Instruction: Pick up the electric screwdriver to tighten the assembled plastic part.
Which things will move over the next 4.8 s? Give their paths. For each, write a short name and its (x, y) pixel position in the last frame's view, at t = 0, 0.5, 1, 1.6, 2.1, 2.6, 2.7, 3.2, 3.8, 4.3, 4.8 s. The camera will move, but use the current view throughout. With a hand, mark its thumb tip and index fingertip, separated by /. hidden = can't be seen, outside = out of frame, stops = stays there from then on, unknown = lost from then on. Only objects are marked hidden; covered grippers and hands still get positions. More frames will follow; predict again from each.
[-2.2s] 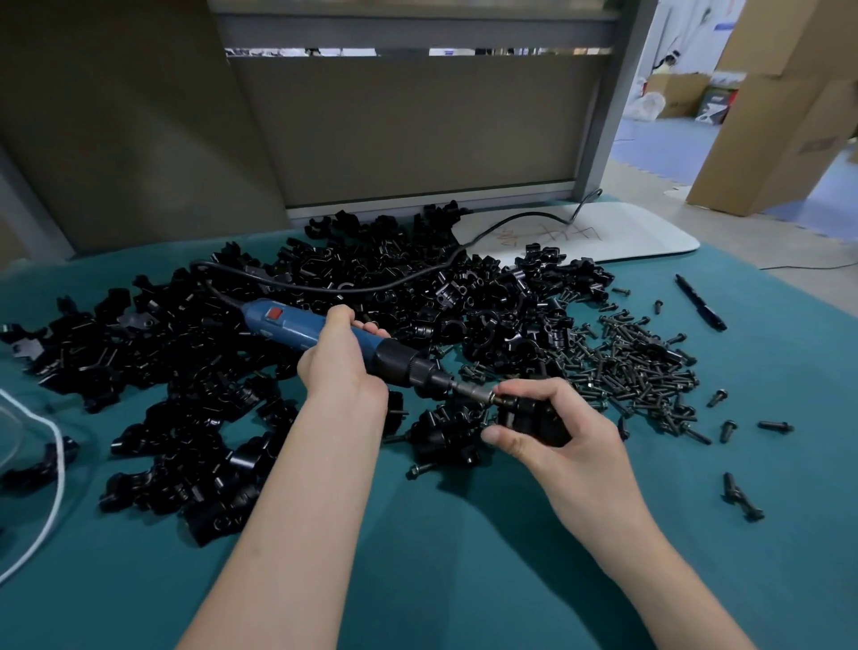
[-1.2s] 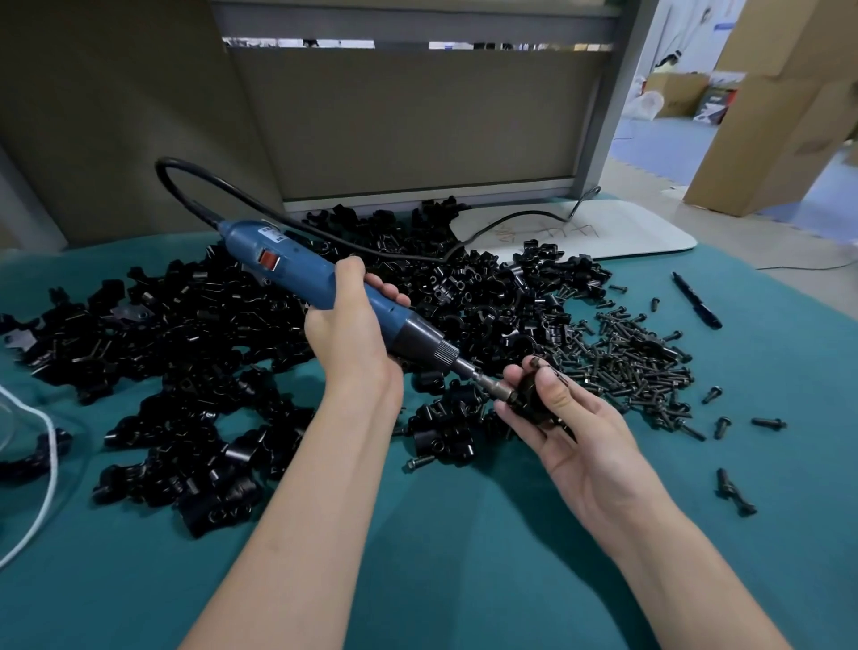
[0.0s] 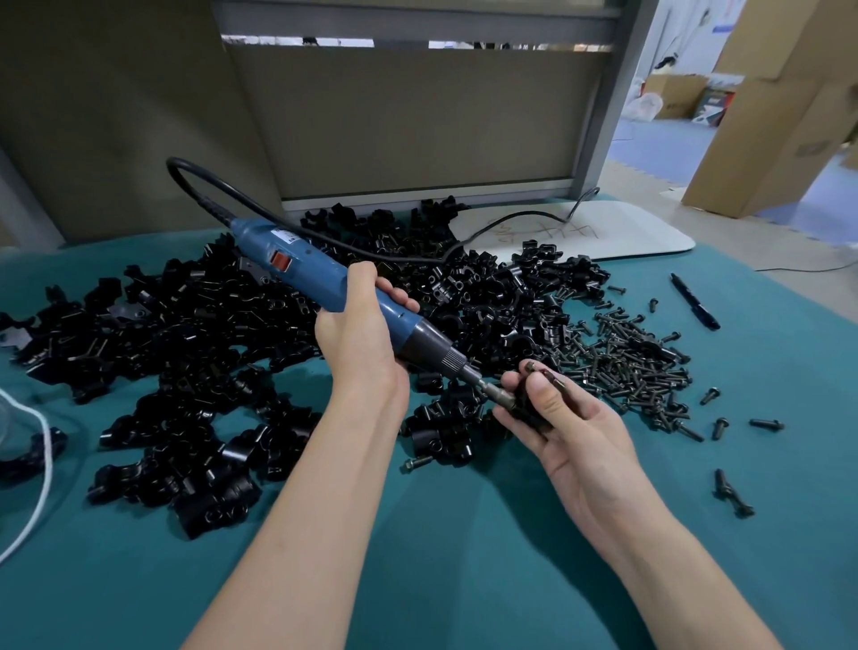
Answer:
blue electric screwdriver: (362, 303) (341, 326) (348, 324) (355, 338) (352, 337) (343, 304) (346, 295) (359, 293) (368, 312) (381, 318) (382, 319)
black plastic clamp assembly: (539, 399) (544, 398) (533, 407) (529, 416) (513, 425) (495, 431) (500, 431) (509, 444) (518, 450) (538, 448) (537, 452)
left hand: (386, 270)/(380, 287) (342, 281)/(335, 295) (353, 279)/(346, 293) (362, 305)/(351, 314) (361, 304)/(349, 306) (365, 272)/(353, 280) (368, 261)/(356, 271) (377, 261)/(368, 267) (386, 283)/(374, 287) (395, 283)/(382, 291) (399, 285)/(383, 292)
right hand: (532, 380)/(512, 369) (516, 391)/(522, 368) (488, 412)/(505, 384) (482, 429)/(500, 393) (464, 447)/(475, 405) (433, 451)/(465, 423) (463, 426)/(475, 427) (506, 386)/(490, 417) (518, 387)/(515, 437) (525, 383)/(517, 425) (520, 393)/(521, 428)

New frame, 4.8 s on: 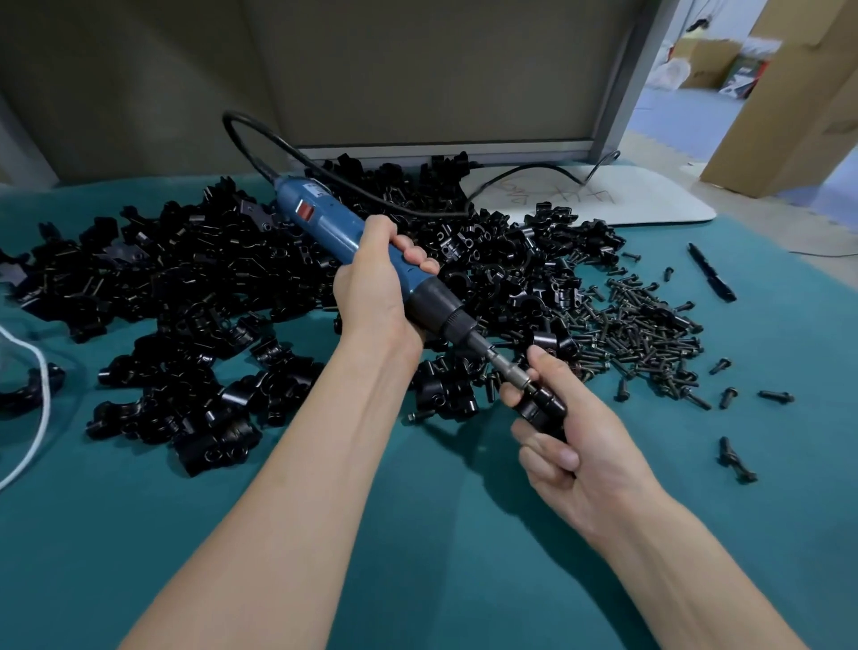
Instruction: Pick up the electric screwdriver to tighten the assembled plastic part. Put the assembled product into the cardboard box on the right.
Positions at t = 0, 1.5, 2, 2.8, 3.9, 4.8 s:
blue electric screwdriver: (389, 268) (397, 266) (395, 266) (304, 217) (381, 240) (307, 293)
black plastic clamp assembly: (543, 409) (543, 408) (536, 402) (505, 397) (499, 415) (545, 378)
left hand: (408, 233)/(391, 239) (421, 227)/(404, 236) (417, 235)/(404, 239) (330, 171)/(316, 186) (415, 202)/(403, 214) (310, 245)/(296, 257)
right hand: (529, 350)/(529, 383) (529, 348)/(528, 388) (535, 335)/(531, 388) (453, 415)/(469, 342) (461, 414)/(467, 405) (508, 357)/(509, 358)

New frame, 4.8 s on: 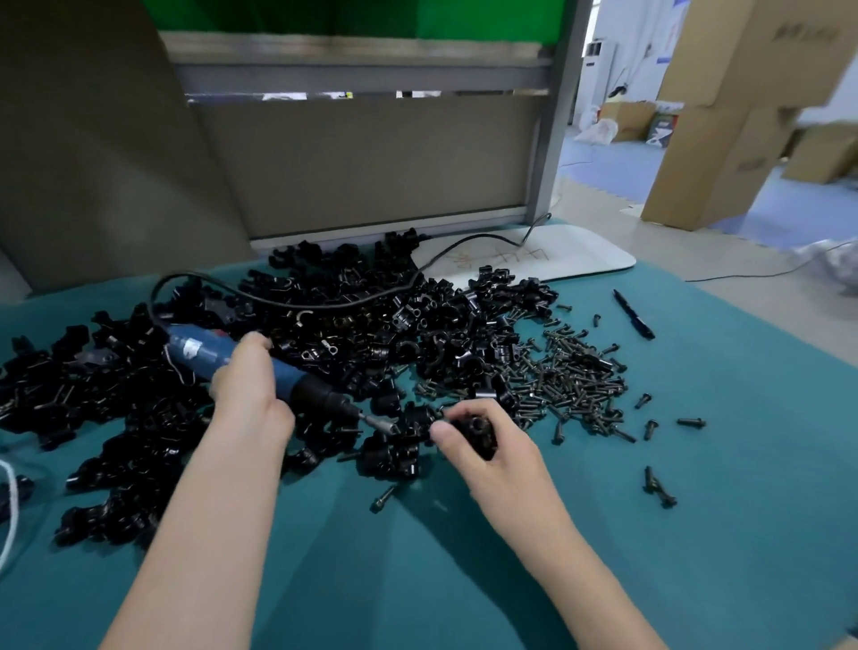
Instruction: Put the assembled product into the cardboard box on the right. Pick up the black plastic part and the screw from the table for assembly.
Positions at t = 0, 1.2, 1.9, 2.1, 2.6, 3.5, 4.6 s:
blue electric screwdriver: (268, 377) (291, 382) stops
black plastic clamp assembly: (475, 434) outside hidden hidden hidden hidden hidden
left hand: (266, 336)/(255, 346) outside outside (540, 477)/(527, 430) (417, 432)/(388, 392) (317, 377)/(286, 346) (327, 388)/(312, 369)
right hand: (439, 420)/(445, 419) outside outside (600, 490)/(608, 431) (447, 389)/(460, 372) (459, 374)/(463, 354) (324, 306)/(350, 279)

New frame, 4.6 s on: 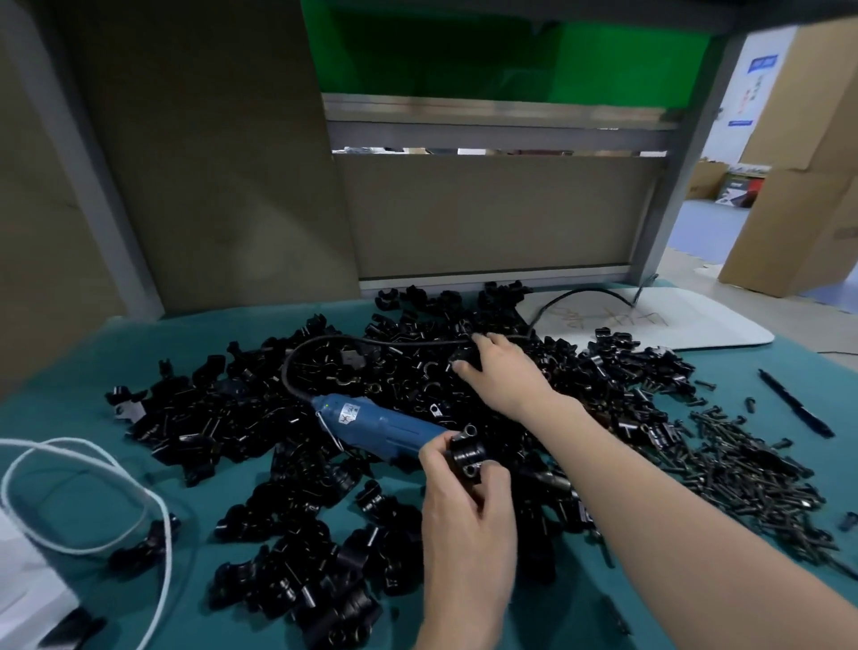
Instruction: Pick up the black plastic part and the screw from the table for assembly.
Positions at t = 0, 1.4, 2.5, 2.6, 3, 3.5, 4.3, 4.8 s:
black plastic clamp half: (466, 456) (570, 474) (577, 484) (585, 472) outside outside (594, 513) (596, 525)
black plastic clamp half: (465, 357) (588, 472) (597, 477) (602, 468) outside outside (611, 506) (613, 521)
left hand: (492, 463)/(477, 439) (571, 487)/(560, 424) (592, 512)/(586, 468) (603, 510)/(581, 447) (689, 490)/(694, 471) (731, 463)/(710, 457) (546, 487)/(560, 476) (555, 488)/(566, 500)
right hand: (455, 360)/(476, 333) (592, 461)/(562, 452) (610, 480)/(575, 449) (612, 476)/(583, 443) outside/(848, 421) outside/(842, 430) (588, 515)/(573, 479) (581, 533)/(567, 494)

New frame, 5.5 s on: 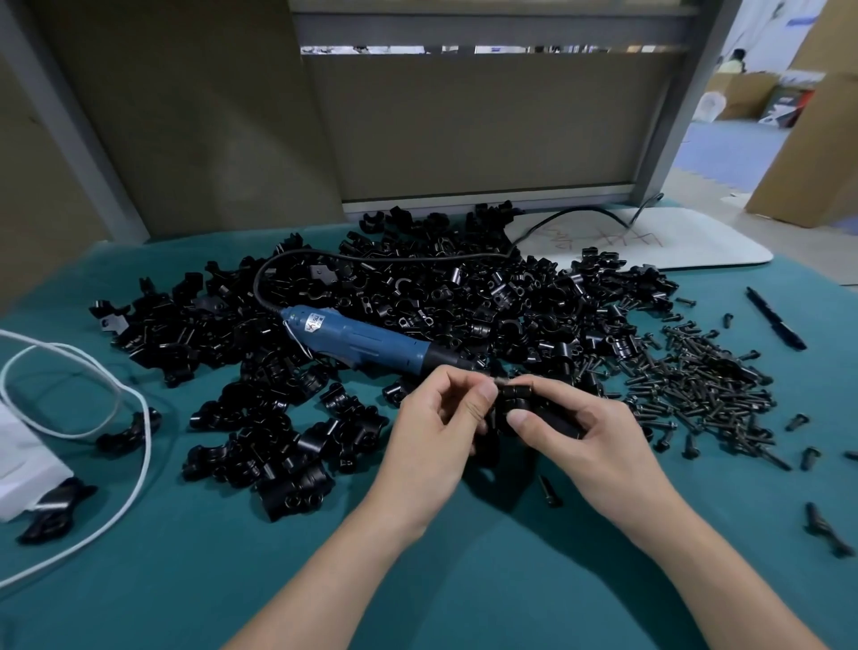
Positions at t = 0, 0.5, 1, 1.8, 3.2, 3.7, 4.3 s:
black plastic clamp half: (523, 411) (523, 412) (525, 412) (526, 412) (732, 360) (723, 362) (576, 374)
black plastic clamp half: (539, 407) (539, 408) (541, 408) (543, 408) (748, 355) (737, 356) (589, 370)
dark metal screw: (501, 382) (500, 382) (504, 382) (510, 389) (726, 332) (710, 337) (575, 346)
left hand: (490, 384)/(497, 392) (485, 373)/(496, 403) (492, 377)/(499, 383) (498, 394)/(505, 388) (643, 377)/(633, 376) (647, 390)/(632, 382) (530, 379)/(530, 367)
right hand: (512, 417)/(500, 386) (510, 417)/(501, 384) (513, 417)/(503, 382) (518, 417)/(506, 385) (764, 331)/(710, 318) (756, 332)/(703, 325) (593, 349)/(552, 350)

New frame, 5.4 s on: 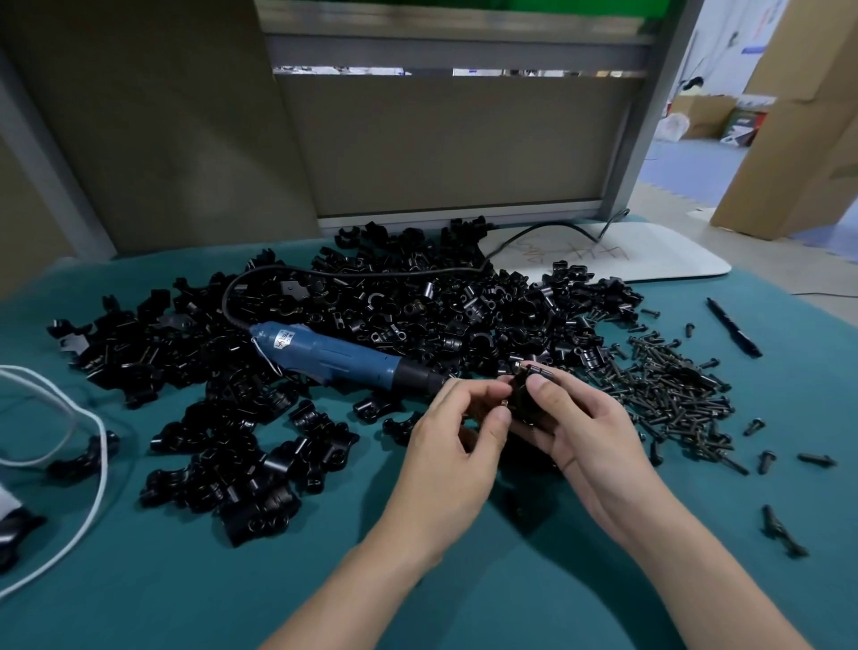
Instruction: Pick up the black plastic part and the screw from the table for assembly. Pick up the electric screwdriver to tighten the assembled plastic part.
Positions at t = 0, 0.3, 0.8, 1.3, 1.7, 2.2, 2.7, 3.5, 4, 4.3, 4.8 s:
blue electric screwdriver: (365, 366) (365, 366) (365, 366) (365, 366) (365, 366) (366, 366) (354, 350) (376, 340) (383, 346) stops
black plastic clamp half: (527, 401) (525, 402) (525, 401) (525, 401) (526, 403) (552, 385) (563, 387) (546, 392) stops
black plastic clamp half: (538, 393) (536, 393) (536, 393) (535, 393) (537, 395) (566, 377) (579, 382) (559, 388) stops
dark metal screw: (524, 369) (521, 372) (517, 373) (515, 375) (516, 376) (551, 358) (544, 361) (523, 369) stops
left hand: (507, 407)/(514, 389) (506, 410)/(511, 397) (507, 397)/(503, 388) (505, 399)/(507, 408) (507, 403)/(507, 408) (406, 368)/(383, 345) (367, 330)/(330, 346) (367, 297)/(369, 308) (374, 303)/(372, 314) (374, 302)/(376, 316) (377, 300)/(379, 317)
right hand: (533, 377)/(508, 369) (532, 378)/(509, 367) (534, 380)/(510, 368) (526, 378)/(510, 362) (524, 382)/(509, 365) (555, 370)/(537, 354) (545, 378)/(539, 354) (514, 391)/(516, 365) stops

